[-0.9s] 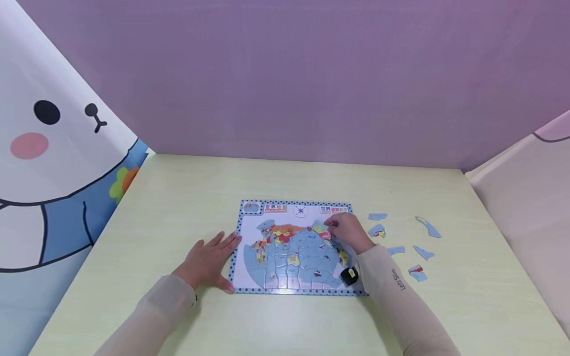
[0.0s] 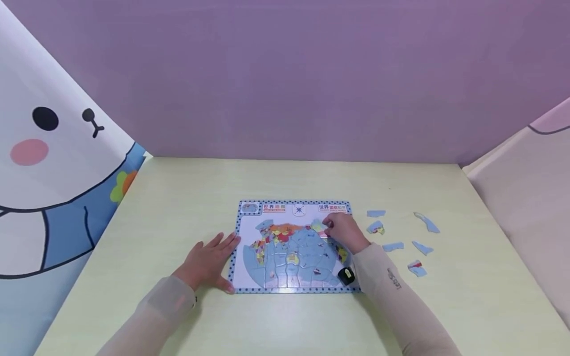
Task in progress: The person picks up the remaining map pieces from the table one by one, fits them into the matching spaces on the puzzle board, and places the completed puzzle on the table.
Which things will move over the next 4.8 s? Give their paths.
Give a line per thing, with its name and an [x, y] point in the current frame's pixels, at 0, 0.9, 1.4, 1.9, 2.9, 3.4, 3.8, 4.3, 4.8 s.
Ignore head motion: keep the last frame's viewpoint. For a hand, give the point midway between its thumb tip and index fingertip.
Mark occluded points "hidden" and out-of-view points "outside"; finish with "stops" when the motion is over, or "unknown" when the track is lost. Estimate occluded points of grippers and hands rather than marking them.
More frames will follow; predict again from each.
right hand: [322, 230] [321, 233] [320, 236] [341, 237] [388, 255] [406, 261] [416, 266] [419, 270] [417, 272]

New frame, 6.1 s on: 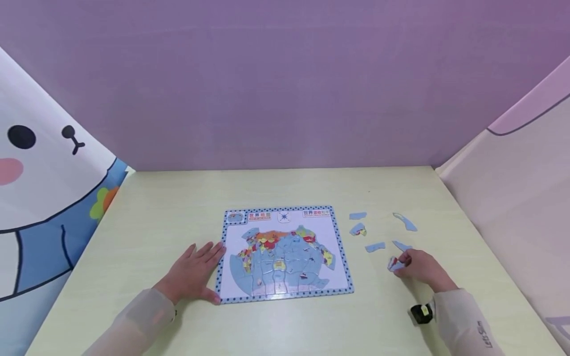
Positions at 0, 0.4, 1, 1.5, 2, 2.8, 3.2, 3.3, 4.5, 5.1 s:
blue puzzle piece with red stripe: [395, 264] [388, 265] [379, 264] [374, 267] [363, 268] [343, 274] [337, 273] [336, 273] [328, 270] [326, 270]
right hand: [397, 269] [392, 268] [383, 264] [377, 266] [367, 271] [348, 274] [340, 274] [340, 274] [330, 271] [328, 272]

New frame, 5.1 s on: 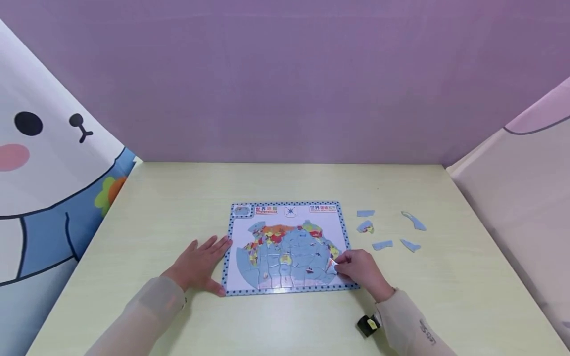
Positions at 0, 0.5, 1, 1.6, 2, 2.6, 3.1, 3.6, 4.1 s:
right hand: [334, 268] [333, 269] [333, 269] [334, 268] [334, 269] [333, 270] [332, 270] [345, 253] [365, 246]

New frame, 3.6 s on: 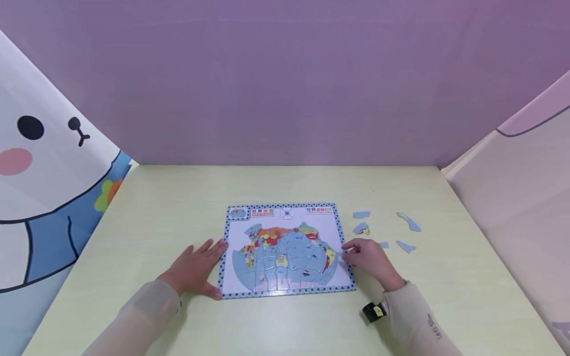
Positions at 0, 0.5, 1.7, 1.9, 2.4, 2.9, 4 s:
right hand: [341, 255] [361, 248] [382, 247] stops

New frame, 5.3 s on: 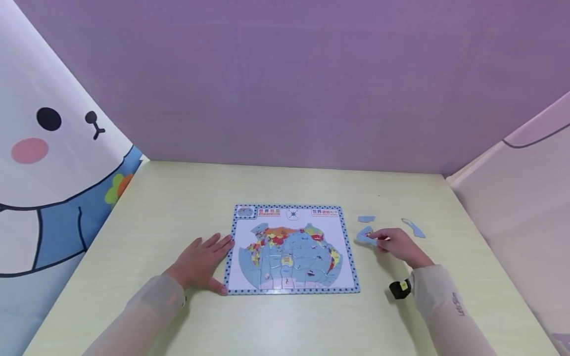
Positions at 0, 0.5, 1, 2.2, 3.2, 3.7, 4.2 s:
blue oblong puzzle piece: [366, 239] [346, 239] [334, 232] [304, 221] [289, 221] [285, 222] [280, 222]
right hand: [371, 242] [352, 240] [340, 233] [311, 221] [293, 221] [289, 221] [284, 222]

